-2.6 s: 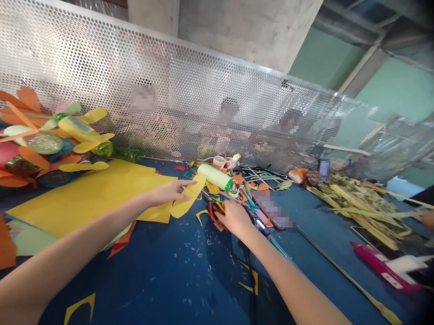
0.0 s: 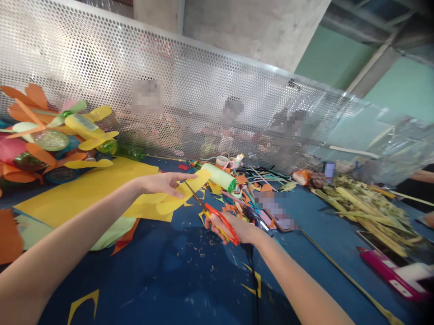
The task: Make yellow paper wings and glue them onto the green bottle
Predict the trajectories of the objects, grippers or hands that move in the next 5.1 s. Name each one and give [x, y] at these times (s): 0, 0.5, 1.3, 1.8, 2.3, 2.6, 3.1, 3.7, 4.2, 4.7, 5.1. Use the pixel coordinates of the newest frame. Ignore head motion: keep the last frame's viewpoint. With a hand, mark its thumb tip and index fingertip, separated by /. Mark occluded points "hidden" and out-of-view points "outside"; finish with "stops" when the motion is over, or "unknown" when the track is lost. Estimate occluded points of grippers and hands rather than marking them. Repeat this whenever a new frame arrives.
scissors with red and yellow handles: [213, 213] [213, 214] [211, 214] [211, 214] [211, 215] [211, 214] [210, 215] [209, 214] [216, 206] [217, 199] [217, 199]
rounded yellow paper wing: [171, 202] [169, 202] [167, 203] [167, 202] [167, 203] [166, 203] [166, 203] [165, 204] [155, 194] [165, 213] [172, 211]
rounded yellow paper wing: [199, 179] [199, 179] [198, 180] [198, 180] [198, 180] [198, 180] [198, 180] [198, 180] [179, 181] [197, 207] [205, 220]
left hand: [183, 198]/[198, 177] [182, 199]/[197, 177] [180, 200]/[196, 178] [181, 199]/[196, 179] [180, 200]/[197, 179] [180, 201]/[197, 179] [180, 199]/[196, 179] [180, 200]/[196, 179] [168, 190]/[179, 177] [180, 215]/[203, 196] [179, 213]/[196, 199]
right hand: [209, 217]/[209, 230] [207, 222]/[216, 229] [204, 218]/[217, 227] [203, 218]/[213, 229] [203, 218]/[211, 229] [203, 218]/[211, 229] [203, 218]/[211, 229] [201, 218]/[213, 229] [216, 207]/[224, 210] [209, 205]/[209, 202] [211, 205]/[205, 202]

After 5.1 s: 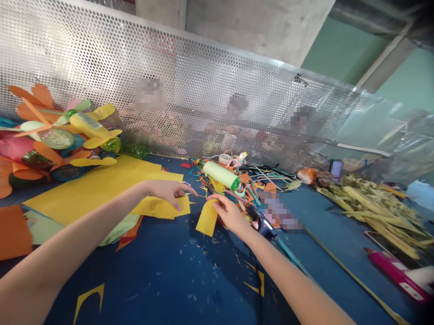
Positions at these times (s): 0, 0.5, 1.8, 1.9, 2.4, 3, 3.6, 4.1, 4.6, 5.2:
rounded yellow paper wing: [174, 209] [179, 220] [190, 206] [190, 205] [184, 192] [182, 189] [177, 186] stops
rounded yellow paper wing: [207, 218] [207, 230] [203, 213] [201, 214] [190, 187] [186, 186] stops
small yellow paper rectangle: [218, 186] [218, 186] [218, 186] [218, 186] [218, 186] [218, 186] [218, 186] [208, 176] [210, 174] [184, 195]
left hand: [182, 211]/[198, 197] [191, 222]/[196, 221] [196, 205]/[195, 202] [194, 206]/[197, 200] [184, 182]/[186, 176] [186, 180]/[187, 178] [214, 236]/[218, 224] [215, 238]/[220, 222] [214, 234]/[219, 220] [204, 209]/[205, 203]
right hand: [214, 203]/[208, 200] [204, 211]/[200, 208] [206, 210]/[207, 205] [206, 211]/[206, 205] [206, 211]/[205, 209] [205, 213]/[203, 216] [214, 189]/[210, 187] [211, 185]/[212, 189] [221, 180]/[218, 177] [216, 206]/[214, 205]

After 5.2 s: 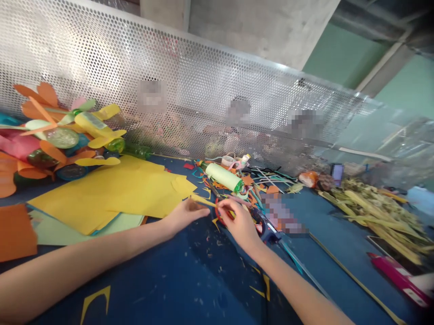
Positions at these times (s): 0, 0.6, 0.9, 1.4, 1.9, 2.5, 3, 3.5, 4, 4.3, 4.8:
small yellow paper rectangle: [204, 200] [204, 216] [203, 214] [206, 213] [201, 216] [206, 214] [201, 232] [207, 219] stops
left hand: [210, 212]/[210, 206] [204, 225]/[209, 216] [205, 229]/[210, 219] [203, 220]/[207, 212] [196, 205]/[201, 204] [198, 211]/[203, 208] [205, 226]/[207, 224] [208, 235]/[213, 234] [205, 238]/[209, 241] [209, 243]/[213, 237] [207, 236]/[210, 236]
right hand: [221, 209]/[219, 208] [215, 227]/[212, 224] [215, 227]/[213, 227] [212, 231]/[213, 222] [213, 238]/[204, 228] [220, 225]/[218, 219] [211, 244]/[205, 239] [214, 226]/[222, 231] [214, 225]/[214, 225] [216, 222]/[218, 227] [216, 223]/[220, 229]

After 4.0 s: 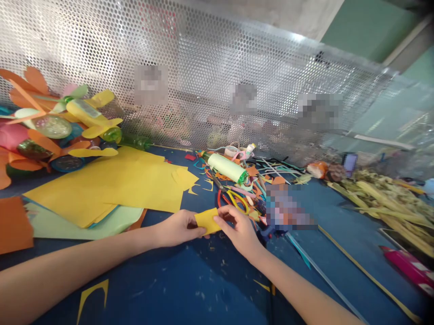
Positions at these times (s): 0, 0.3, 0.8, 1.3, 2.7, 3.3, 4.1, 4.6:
small yellow paper rectangle: [208, 221] [210, 220] [209, 218] [210, 218] [207, 210] [209, 201] [209, 208] [209, 223]
left hand: [207, 232]/[210, 234] [210, 237]/[216, 230] [209, 230]/[212, 230] [209, 229]/[212, 231] [209, 225]/[212, 219] [203, 210]/[203, 204] [202, 217]/[211, 215] [208, 220]/[211, 219]
right hand: [216, 218]/[217, 218] [218, 215]/[221, 220] [218, 216]/[223, 222] [219, 215]/[222, 220] [212, 221]/[214, 227] [217, 213]/[216, 220] [217, 213]/[218, 224] [215, 221]/[214, 224]

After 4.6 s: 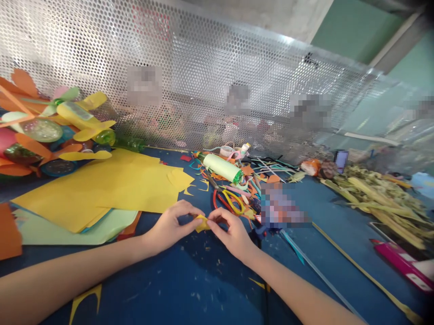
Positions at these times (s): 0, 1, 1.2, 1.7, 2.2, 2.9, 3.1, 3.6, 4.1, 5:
small yellow paper rectangle: [203, 223] [205, 212] [205, 212] [210, 207] [207, 209] [205, 219] [203, 213] [205, 220] [204, 230] [204, 225]
left hand: [202, 220]/[205, 219] [196, 207]/[197, 211] [189, 199]/[195, 207] [192, 200]/[193, 206] [201, 216]/[197, 209] [201, 214]/[205, 217] [199, 214]/[205, 205] [196, 217]/[205, 204] [203, 228]/[212, 220] [202, 228]/[211, 210]
right hand: [209, 221]/[209, 224] [218, 208]/[220, 214] [219, 208]/[221, 214] [222, 204]/[224, 211] [220, 207]/[222, 214] [210, 218]/[205, 211] [210, 217]/[205, 215] [214, 213]/[215, 199] [216, 213]/[216, 200] [230, 204]/[229, 196]

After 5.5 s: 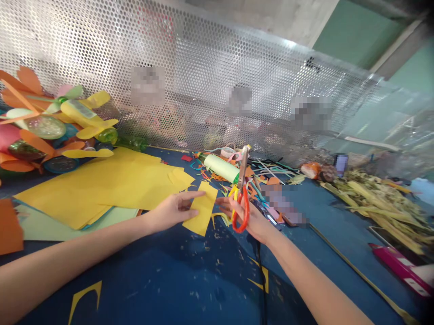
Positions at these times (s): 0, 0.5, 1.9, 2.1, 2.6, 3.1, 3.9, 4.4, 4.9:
scissors with red and yellow handles: [240, 192] hidden [232, 212] [231, 211] [231, 209] [236, 206] [238, 205] [238, 209] [233, 209]
small yellow paper rectangle: [201, 209] [193, 195] [207, 240] [207, 241] [204, 227] [205, 219] [206, 222] [207, 214] [206, 209]
left hand: [199, 212]/[206, 194] [191, 201]/[198, 176] [209, 230]/[201, 238] [209, 231]/[206, 240] [205, 217]/[205, 226] [204, 213]/[206, 212] [206, 220]/[202, 217] [203, 210]/[198, 207] [204, 209]/[203, 208]

